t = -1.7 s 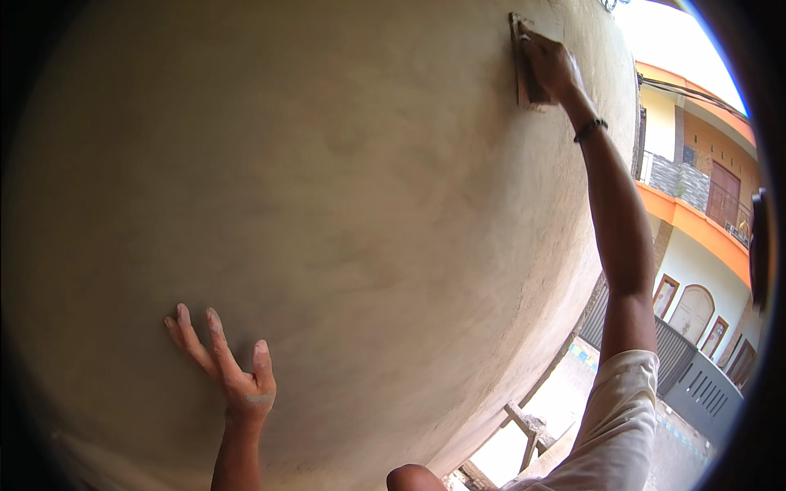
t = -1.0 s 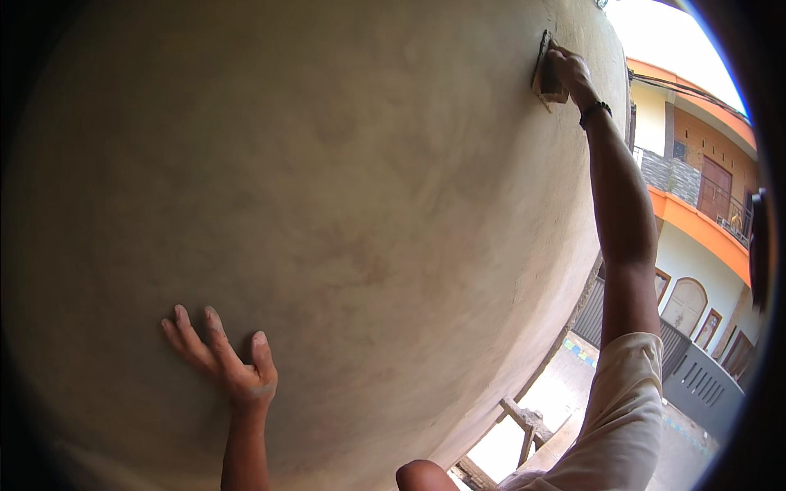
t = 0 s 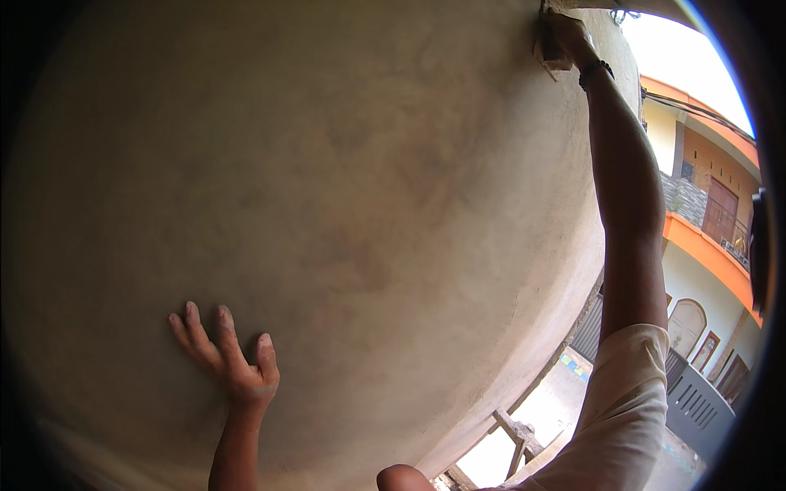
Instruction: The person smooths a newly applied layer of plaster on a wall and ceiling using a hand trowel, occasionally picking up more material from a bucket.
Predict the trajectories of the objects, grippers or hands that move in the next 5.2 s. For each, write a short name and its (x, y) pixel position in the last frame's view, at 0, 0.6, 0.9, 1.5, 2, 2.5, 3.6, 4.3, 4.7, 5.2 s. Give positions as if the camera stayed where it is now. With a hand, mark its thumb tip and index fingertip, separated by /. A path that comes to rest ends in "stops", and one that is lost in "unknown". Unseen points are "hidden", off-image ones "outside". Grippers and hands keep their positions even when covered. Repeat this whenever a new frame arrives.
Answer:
rectangular plastering trowel: (549, 41) (523, 32) (507, 59) (514, 22) (520, 42) (485, 30) (341, 32) (468, 88) (512, 10) outside
left hand: (257, 338)/(219, 306) (262, 337)/(224, 305) (258, 346)/(219, 311) (258, 340)/(215, 305) (277, 347)/(246, 313) (279, 356)/(255, 320) (246, 342)/(194, 300) (238, 352)/(188, 305) (194, 93)/(156, 2) unknown
right hand: (546, 17)/(545, 17) (517, 18)/(517, 10) (505, 36)/(503, 27) outside (521, 7)/(527, 12) (478, 3)/outside (328, 5)/outside (469, 63)/(468, 47) outside (472, 1)/outside

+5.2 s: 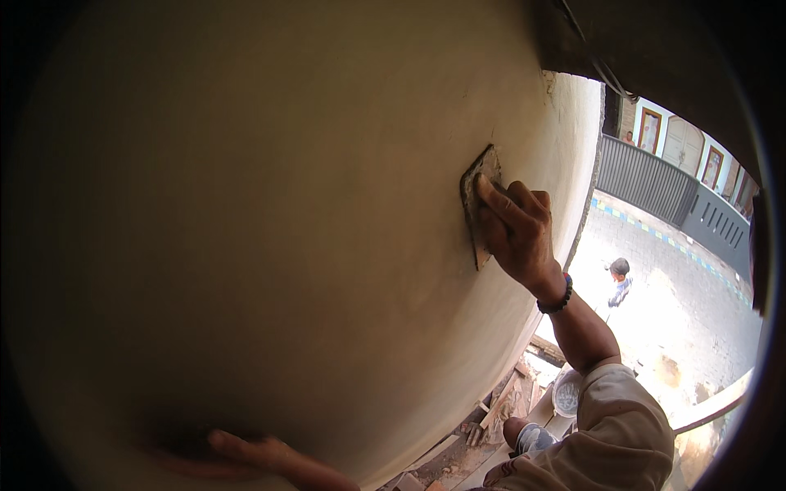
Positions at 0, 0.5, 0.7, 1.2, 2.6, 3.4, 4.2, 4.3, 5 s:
rectangular plastering trowel: (481, 206) (514, 243) (500, 312) (491, 282) (546, 151) (523, 239) (506, 167) (493, 139) (407, 263)
left hand: (207, 439)/(148, 442) (237, 474)/(189, 487) (247, 476)/(199, 486) (228, 468)/(184, 466) (237, 481)/(188, 479) (257, 465)/(202, 465) stops
right hand: (488, 210)/(479, 177) (521, 232)/(526, 199) (508, 303)/(517, 275) (495, 289)/(501, 253) (550, 142)/(557, 106) (525, 233)/(534, 194) (524, 169)/(535, 112) (501, 144)/(512, 75) (420, 262)/(390, 210)

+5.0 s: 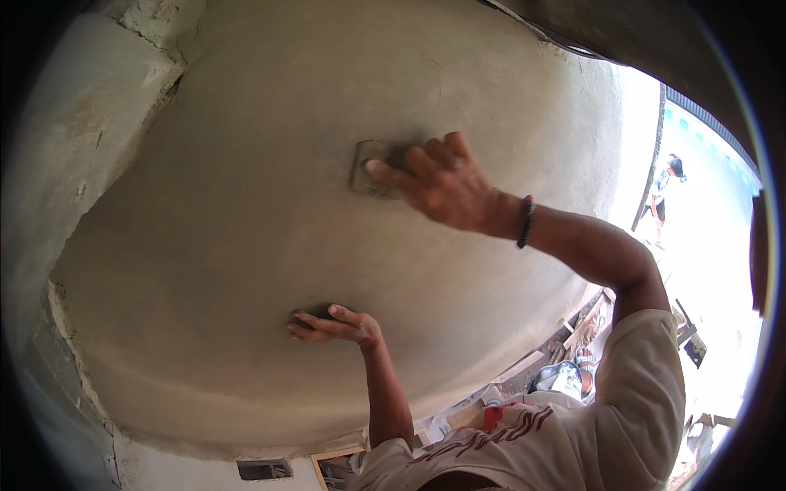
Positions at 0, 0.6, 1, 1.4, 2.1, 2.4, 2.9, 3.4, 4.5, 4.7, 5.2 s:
rectangular plastering trowel: (395, 169) (419, 88) (401, 81) (407, 178) (372, 195) (205, 219) (189, 143) (225, 95) (301, 15) (409, 85) (422, 27)
left hand: (332, 309)/(296, 314) (327, 310)/(288, 313) (324, 295)/(271, 293) (449, 211)/(424, 181) (399, 202)/(369, 181) (224, 222)/(197, 210) (215, 144)/(189, 108) (263, 103)/(246, 58) (340, 36)/outside (420, 101)/(415, 53) (456, 53)/(432, 10)
right hand: (408, 168)/(378, 145) (431, 99)/(419, 58) (406, 98)/(393, 55) (425, 208)/(404, 149) (486, 132)/(470, 105) (492, 137)/(485, 109) (493, 142)/(482, 118) (494, 146)/(479, 127) (497, 153)/(481, 131) (509, 147)/(499, 118) (514, 150)/(509, 124)

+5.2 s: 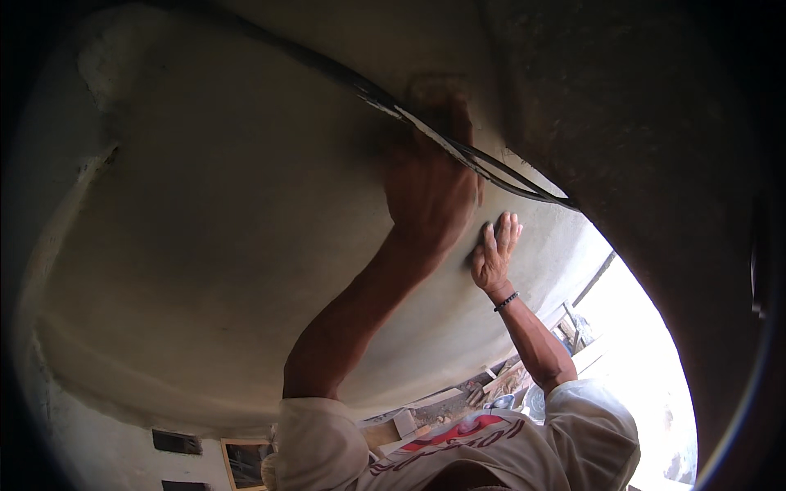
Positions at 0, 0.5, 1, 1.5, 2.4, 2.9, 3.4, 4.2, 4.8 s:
rectangular plastering trowel: (435, 123) (461, 113) (454, 217) (321, 197) (363, 208) (390, 229) (351, 265) (377, 274) (320, 305)
left hand: (458, 163)/(455, 108) (493, 144)/(481, 104) (461, 238)/(465, 206) (344, 230)/(337, 188) (389, 239)/(386, 191) (399, 255)/(398, 212) (368, 277)/(355, 242) (395, 277)/(386, 243) (334, 301)/(313, 284)
right hand: (478, 246)/(482, 222) (474, 251)/(479, 228) (484, 253)/(485, 231) (495, 258)/(507, 233) (490, 255)/(504, 231) stops

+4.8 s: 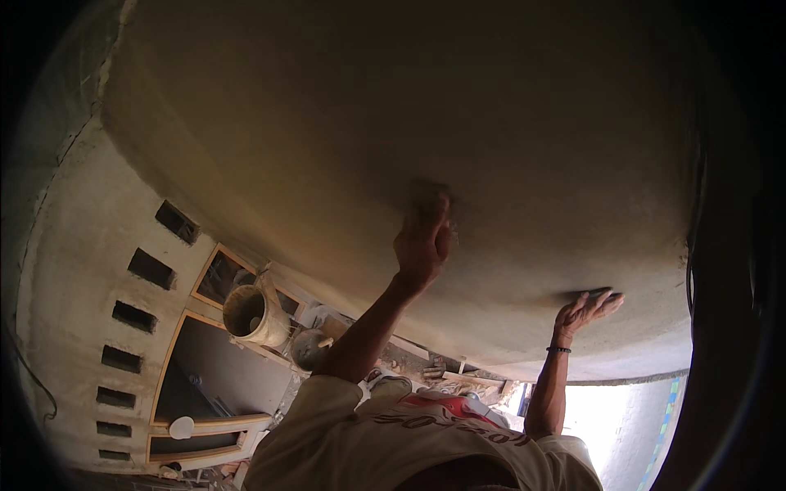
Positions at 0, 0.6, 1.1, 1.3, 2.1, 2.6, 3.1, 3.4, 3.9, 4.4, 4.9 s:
rectangular plastering trowel: (430, 211) (344, 179) (340, 174) (395, 185) (369, 188) (465, 200) (514, 241) (537, 228) (563, 174) (513, 215) (579, 254)
left hand: (443, 217)/(442, 187) (351, 185)/(342, 160) (358, 175)/(343, 152) (392, 182)/(382, 156) (379, 187)/(361, 163) (482, 217)/(468, 178) (526, 279)/(523, 220) (455, 240)/(449, 178) (444, 128)/(384, 65) (441, 125)/(393, 68) (447, 127)/(410, 67)
right hand: (586, 294)/(613, 289) (590, 304)/(619, 300) (590, 303)/(620, 298) (590, 302)/(619, 296) (586, 302)/(617, 299) (585, 299)/(613, 298) (501, 263)/(524, 240) (518, 231)/(546, 210) (544, 203)/(580, 174) (505, 226)/(531, 198) (567, 252)/(597, 241)

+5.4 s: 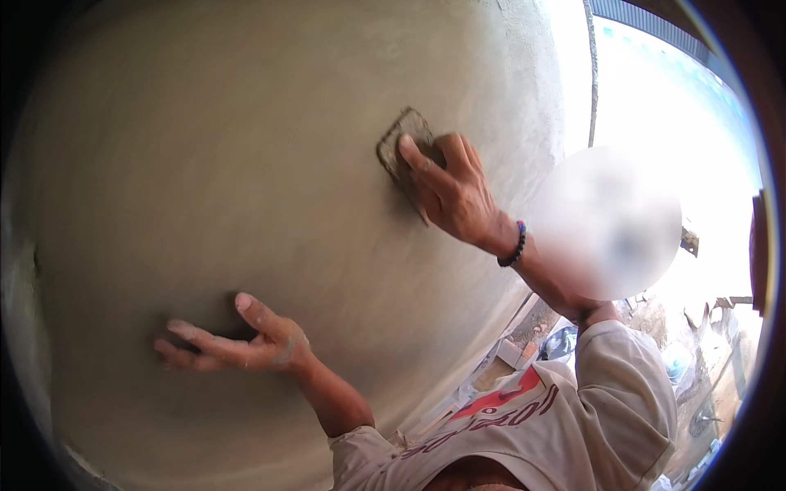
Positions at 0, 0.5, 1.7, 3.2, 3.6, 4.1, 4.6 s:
rectangular plastering trowel: (411, 162) (428, 116) (384, 64) (476, 105) (441, 93) (509, 127) (520, 129)
left hand: (239, 295)/(172, 317) (239, 292)/(173, 309) (239, 296)/(177, 305) (251, 283)/(189, 285) (246, 287)/(187, 290) (243, 281)/(185, 280) (238, 281)/(179, 283)
right hand: (424, 168)/(403, 133) (431, 130)/(418, 90) (398, 83)/(376, 44) (479, 90)/(473, 62) (444, 93)/(435, 59) (514, 111)/(515, 90) (523, 114)/(524, 97)

